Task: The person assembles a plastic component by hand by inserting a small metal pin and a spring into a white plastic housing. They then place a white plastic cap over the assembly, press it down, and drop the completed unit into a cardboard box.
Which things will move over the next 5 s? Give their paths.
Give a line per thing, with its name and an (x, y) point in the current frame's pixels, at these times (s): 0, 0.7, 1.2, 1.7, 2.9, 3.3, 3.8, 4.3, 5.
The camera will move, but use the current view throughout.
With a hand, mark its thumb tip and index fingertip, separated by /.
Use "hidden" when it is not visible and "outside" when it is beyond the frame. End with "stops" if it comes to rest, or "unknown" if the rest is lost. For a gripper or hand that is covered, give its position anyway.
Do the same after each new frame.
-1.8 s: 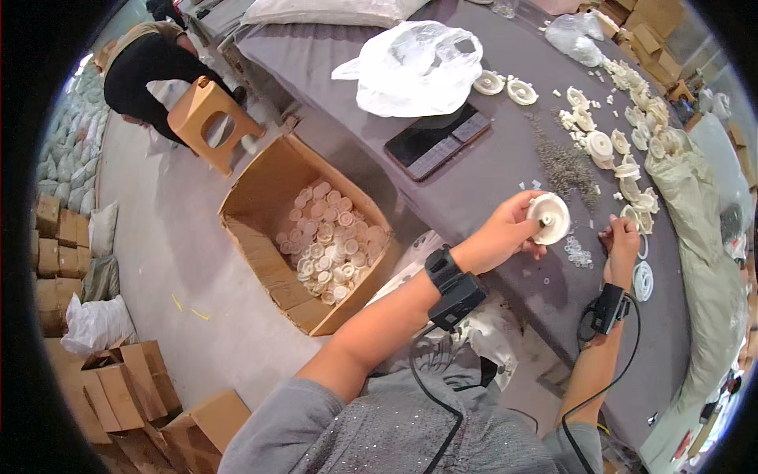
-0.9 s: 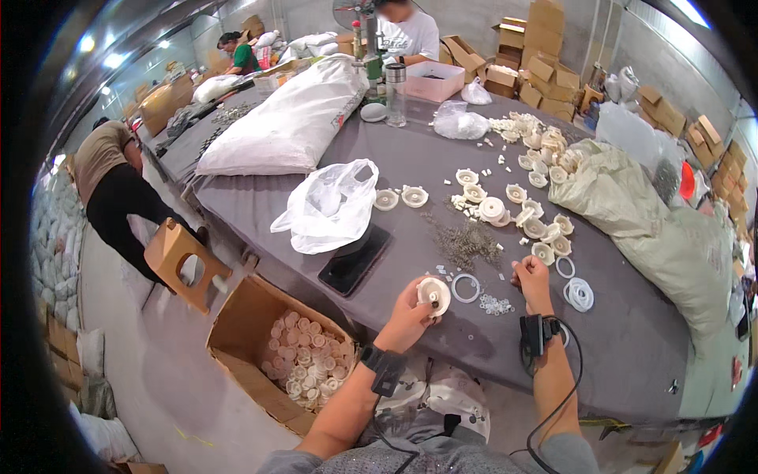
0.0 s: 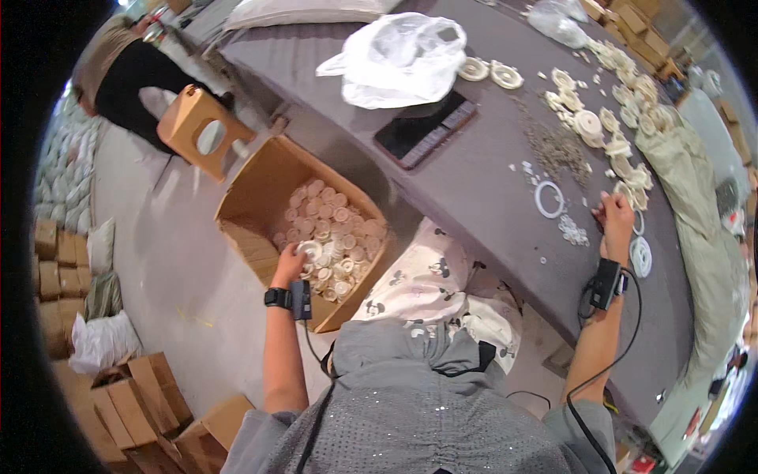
left hand: (305, 254)/(302, 245) (352, 235)/(356, 229) (375, 277)/(375, 271) (379, 281)/(382, 279) (366, 245)/(371, 243) (403, 232)/(386, 236) (499, 201)/(497, 201) (524, 195)/(513, 199) (514, 179)/(519, 169)
right hand: (604, 194)/(608, 204) (611, 192)/(613, 200) (631, 179)/(625, 182) (563, 144)/(563, 163) (572, 194)/(573, 206) (603, 205)/(603, 209) (592, 216)/(597, 212) (571, 227)/(575, 226) (574, 218)/(576, 218)

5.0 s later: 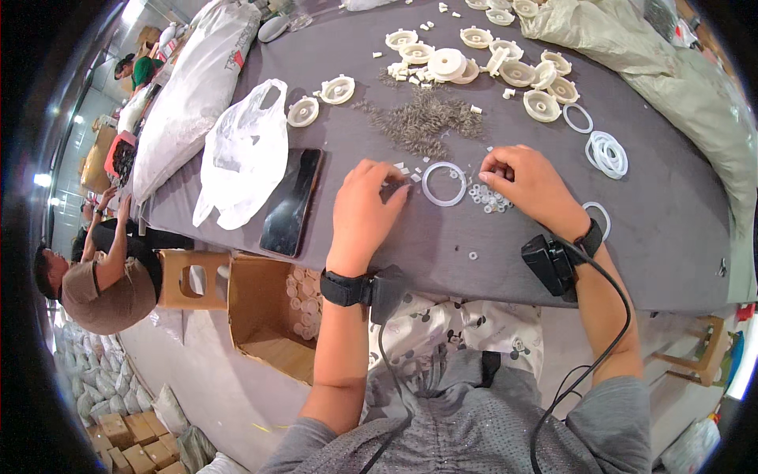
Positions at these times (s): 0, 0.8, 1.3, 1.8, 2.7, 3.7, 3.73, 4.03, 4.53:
white plastic housing: (541, 105) (525, 104) (450, 153) (451, 190) (452, 184) (437, 197) stops
small metal spring: hidden hidden hidden (473, 170) (447, 199) (437, 199) stops
left hand: (397, 190)/(394, 176) (381, 182)/(383, 168) (434, 176)/(431, 158) (460, 188)/(455, 168) (460, 192)/(447, 159) (424, 192)/(413, 140) (422, 191)/(414, 141) (423, 190)/(417, 141) (429, 189)/(419, 139)
right hand: (488, 179)/(493, 175) (535, 115)/(536, 112) (475, 190)/(473, 170) (471, 183)/(469, 166) (459, 214)/(454, 188) (457, 217)/(449, 199) (457, 218)/(449, 200) (455, 216)/(445, 199) (452, 210)/(446, 200)

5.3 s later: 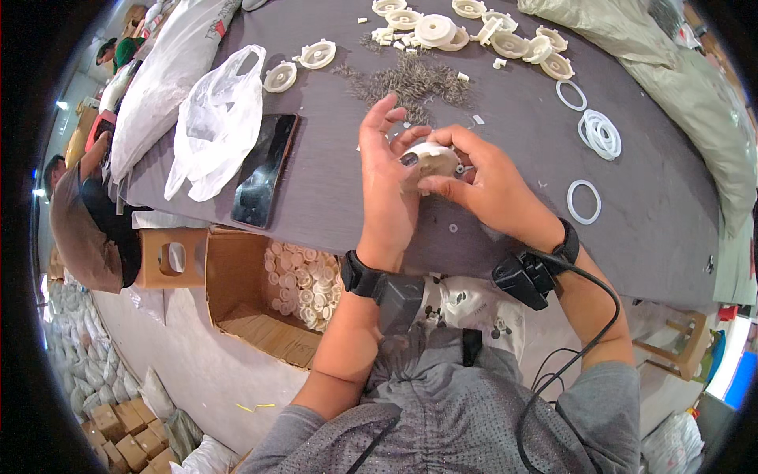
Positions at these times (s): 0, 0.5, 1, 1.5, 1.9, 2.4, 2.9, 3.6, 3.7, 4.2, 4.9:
white plastic housing: (430, 164) (446, 144) (442, 153) (386, 141) (383, 141) (380, 138) (391, 139) (397, 147) (398, 146) (412, 142) (418, 146)
small metal spring: (436, 154) (445, 144) (440, 152) (386, 139) (383, 141) (381, 139) (391, 140) (397, 148) (399, 147) hidden hidden
small white plastic pin cap: (463, 77) (463, 77) (463, 77) (463, 77) (463, 77) (463, 77) (473, 66) (390, 154) (391, 153) (408, 152) hidden
left hand: (409, 152)/(393, 100) (429, 154)/(426, 131) (438, 158)/(423, 129) (379, 148)/(373, 126) (378, 149)/(375, 131) (378, 143)/(375, 127) (389, 145)/(389, 124) (399, 152)/(393, 128) (398, 153)/(390, 128) (411, 161)/(399, 128) (421, 159)/(412, 138)
right hand: (426, 191)/(427, 148) (451, 155)/(446, 129) (451, 160)/(443, 137) (499, 137)/(501, 125) (483, 155)/(483, 142) (487, 91)/(487, 74) (478, 69)/(481, 61) (418, 165)/(414, 145) (417, 167)/(414, 144) (432, 154)/(430, 147) (426, 150)/(438, 126)

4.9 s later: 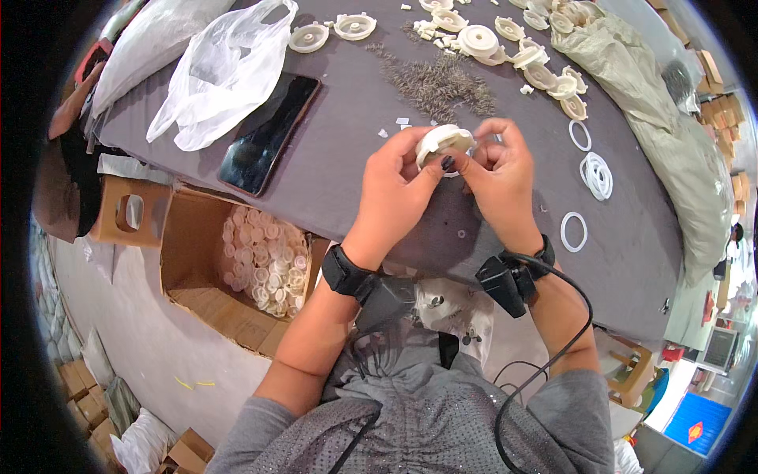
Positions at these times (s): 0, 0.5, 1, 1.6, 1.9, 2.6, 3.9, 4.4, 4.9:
white plastic housing: (445, 147) (413, 146) (399, 141) (404, 138) (382, 147) (378, 175) (390, 222) (386, 229) (385, 235)
small translucent washer: hidden hidden hidden hidden hidden (476, 161) (408, 202) (407, 213) (399, 222)
left hand: (448, 160)/(441, 137) (417, 146)/(422, 134) (399, 140)/(397, 117) (405, 138)/(402, 119) (376, 153)/(377, 114) (368, 175)/(381, 133) (399, 230)/(393, 183) (381, 210)/(380, 187) (356, 226)/(361, 197)
right hand: (452, 152)/(466, 133) (503, 123)/(500, 106) (510, 140)/(511, 139) (503, 156)/(505, 150) (502, 145)/(506, 143) (490, 168)/(490, 159) (421, 213)/(419, 200) (423, 215)/(416, 209) (413, 241)/(416, 226)

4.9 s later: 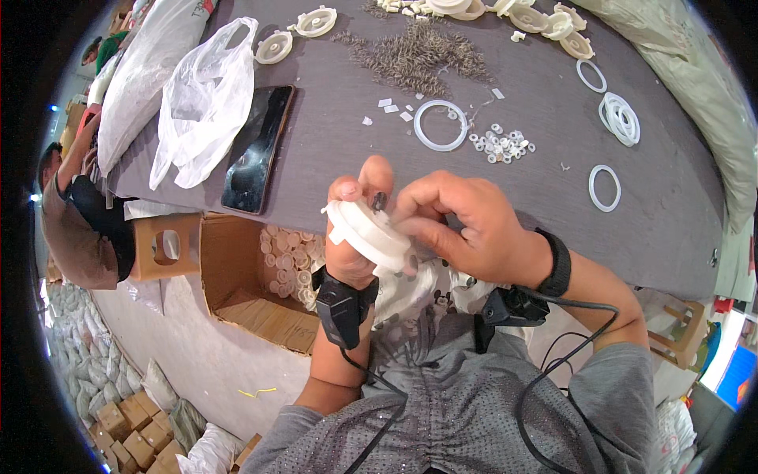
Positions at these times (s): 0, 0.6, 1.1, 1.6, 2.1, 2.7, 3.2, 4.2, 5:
white plastic housing: (370, 235) (363, 210) hidden hidden hidden hidden hidden hidden hidden
left hand: (339, 231)/(335, 201) (352, 226)/(366, 176) (252, 301)/(242, 283) (417, 167)/(420, 135) (435, 151)/(430, 122) (434, 157)/(432, 147) (460, 165)/(461, 152) (441, 139)/(433, 101) (410, 121)/(422, 150)
right hand: (405, 234)/(404, 217) (453, 120)/(446, 127) (475, 96)/(467, 101) (509, 111)/(509, 106) (493, 124)/(493, 120) (453, 150)/(457, 146) (504, 80)/(509, 76) (472, 120)/(473, 104) (471, 132)/(469, 115)

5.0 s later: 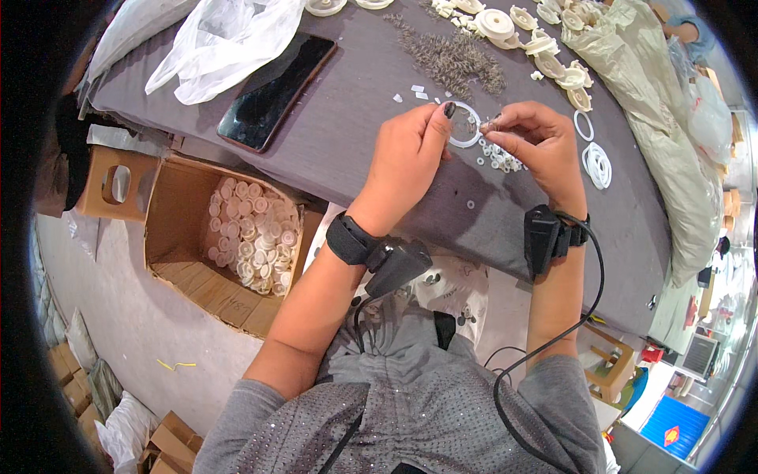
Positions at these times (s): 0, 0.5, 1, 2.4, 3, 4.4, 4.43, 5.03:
white plastic housing: (579, 98) (579, 98) (579, 98) (579, 98) (579, 99) (479, 113) (479, 113) (474, 110)
small metal spring: (486, 128) (481, 131) (469, 131) (461, 123) hidden hidden hidden hidden
left hand: (449, 111)/(444, 140) (448, 112)/(442, 135) (447, 112)/(440, 136) (451, 132)/(456, 117) (458, 149)/(458, 135) (463, 144)/(477, 117) (462, 143)/(476, 117) (461, 144)/(482, 105)
right hand: (494, 138)/(496, 124) (484, 142)/(490, 124) (474, 142)/(469, 126) (517, 122)/(516, 117) (572, 110)/(585, 99) (484, 145)/(496, 106) (481, 146)/(492, 110) (483, 138)/(490, 121)

